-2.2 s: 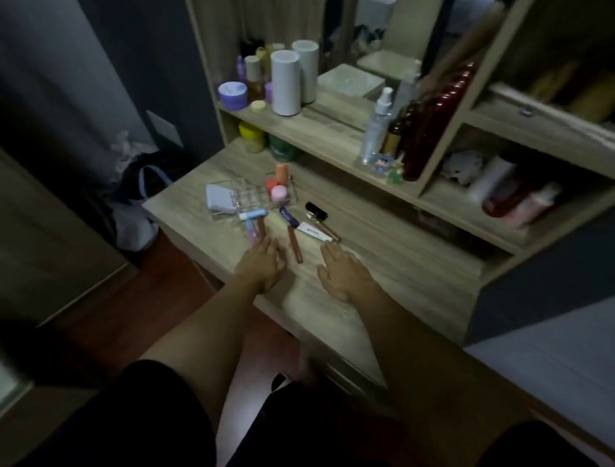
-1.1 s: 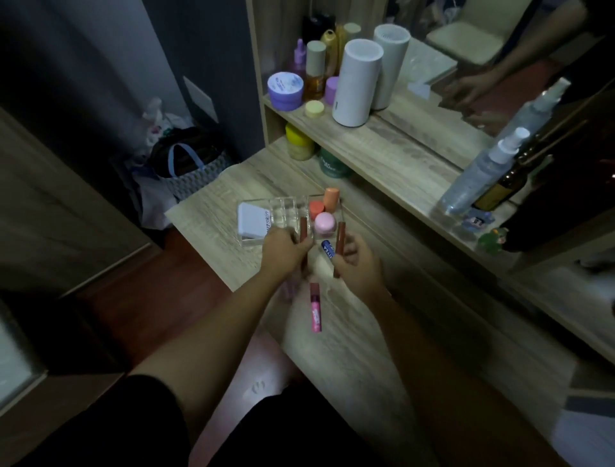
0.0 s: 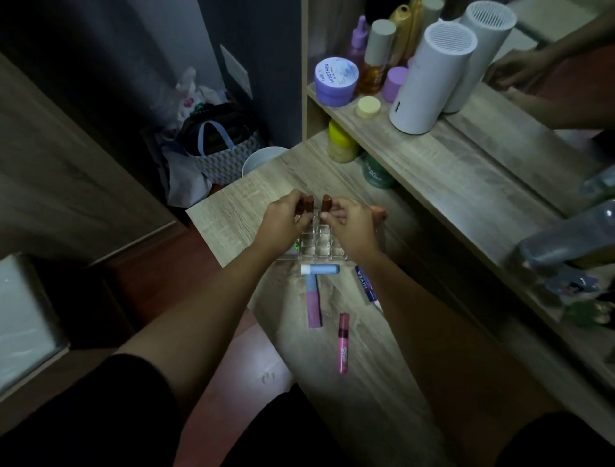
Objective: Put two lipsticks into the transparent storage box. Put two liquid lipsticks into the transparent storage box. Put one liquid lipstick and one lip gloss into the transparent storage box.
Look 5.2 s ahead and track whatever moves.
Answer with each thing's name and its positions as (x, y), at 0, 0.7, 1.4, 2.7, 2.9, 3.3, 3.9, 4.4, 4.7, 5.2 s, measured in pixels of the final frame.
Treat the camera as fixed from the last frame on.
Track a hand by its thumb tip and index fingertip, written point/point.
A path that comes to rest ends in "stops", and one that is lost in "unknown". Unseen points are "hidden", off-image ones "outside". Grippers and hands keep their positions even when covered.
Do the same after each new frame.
blue and purple liquid lipstick: (313, 301) (313, 301) (318, 298) (300, 227) (300, 229) (309, 224) stops
silver-capped liquid lipstick: hidden hidden (407, 302) (355, 208) (346, 212) (343, 212) (338, 208) stops
pink liquid lipstick with dark cap: (343, 343) (343, 343) (343, 343) (343, 343) (343, 343) (343, 343) (343, 343) (343, 343) (342, 347) (328, 275)
white lip gloss tube: (394, 318) (394, 318) (394, 318) (394, 318) (394, 318) (394, 318) (394, 318) (394, 318) (391, 311) (378, 275)
left hand: (310, 214)/(306, 203) (305, 234)/(290, 211) (324, 316)/(319, 298) (304, 233)/(299, 223) (303, 237)/(301, 221) (311, 232)/(303, 220) (312, 233)/(299, 215) (323, 274)/(312, 262) (354, 325)/(336, 315) (331, 267)/(325, 257)
right hand: (325, 216)/(327, 204) (348, 242)/(351, 224) (413, 310)/(419, 300) (357, 217)/(360, 200) (350, 221)/(348, 210) (345, 219)/(344, 209) (344, 221)/(349, 198) (382, 270)/(379, 248) (394, 313)/(397, 295) (380, 277)/(380, 266)

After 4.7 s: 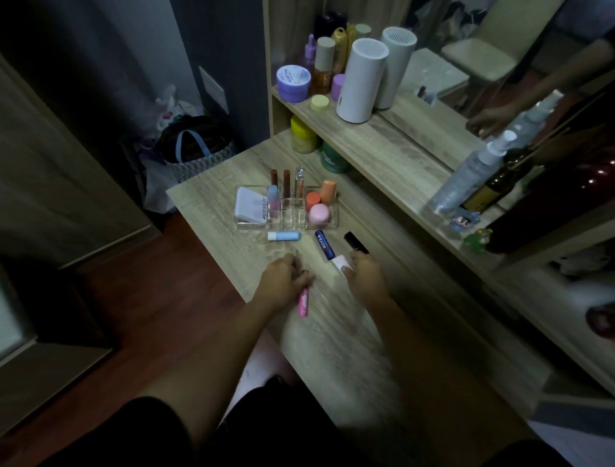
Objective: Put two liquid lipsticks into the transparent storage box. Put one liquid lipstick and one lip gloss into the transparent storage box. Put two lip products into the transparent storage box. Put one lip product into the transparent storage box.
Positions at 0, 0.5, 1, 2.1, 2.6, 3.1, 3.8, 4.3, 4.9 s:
pink liquid lipstick with dark cap: (303, 297) (288, 229) (286, 196) stops
white lip gloss tube: (344, 267) (329, 229) (304, 199) stops
light blue lip balm: (283, 236) (283, 236) (283, 236) (283, 236) (290, 234) (273, 228) (276, 215) stops
dark blue Nivea lip balm: (325, 245) (325, 245) (325, 245) hidden (323, 240) (302, 233) (289, 214) stops
black lipstick: (356, 243) (356, 243) (356, 243) (356, 243) (356, 243) (356, 243) (356, 243) (354, 242) (311, 206)
left hand: (312, 275)/(298, 270) (290, 221)/(285, 213) (286, 195)/(284, 186) (283, 197)/(275, 183) (278, 245)/(278, 239) (278, 237)/(271, 235) (275, 216)/(270, 213) (294, 252)/(293, 245) (293, 272)/(290, 245)
right hand: (346, 267)/(350, 255) (330, 230)/(331, 224) (312, 199)/(312, 191) (305, 206)/(308, 195) (326, 245)/(332, 238) (301, 241)/(303, 231) (289, 223)/(292, 209) (348, 251)/(362, 239) (312, 216)/(315, 203)

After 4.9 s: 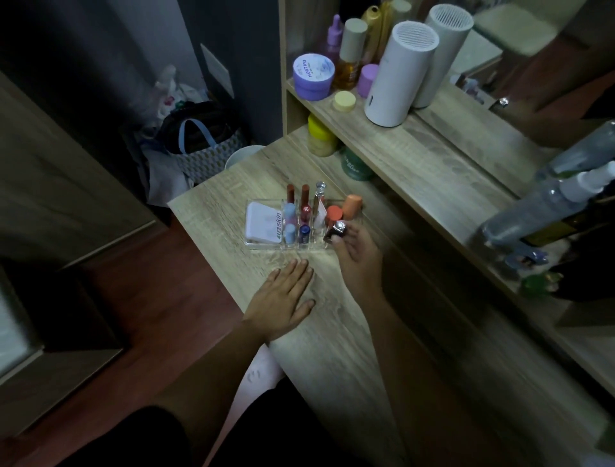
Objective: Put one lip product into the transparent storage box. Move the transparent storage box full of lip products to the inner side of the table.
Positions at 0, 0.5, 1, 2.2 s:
slim brown lipstick: (305, 195) (305, 195) (305, 195) (313, 205)
silver-capped liquid lipstick: (319, 195) (319, 195) (319, 195) (327, 205)
white lip gloss tube: (320, 214) (320, 214) (320, 214) (328, 224)
black lipstick: (335, 231) (320, 235) (320, 234) (327, 245)
left hand: (311, 300)/(308, 266) (310, 297)/(308, 265) (310, 295)/(307, 266) (283, 255)/(257, 220)
right hand: (335, 240)/(339, 224) (326, 242)/(328, 227) (326, 244)/(331, 221) (336, 262)/(357, 235)

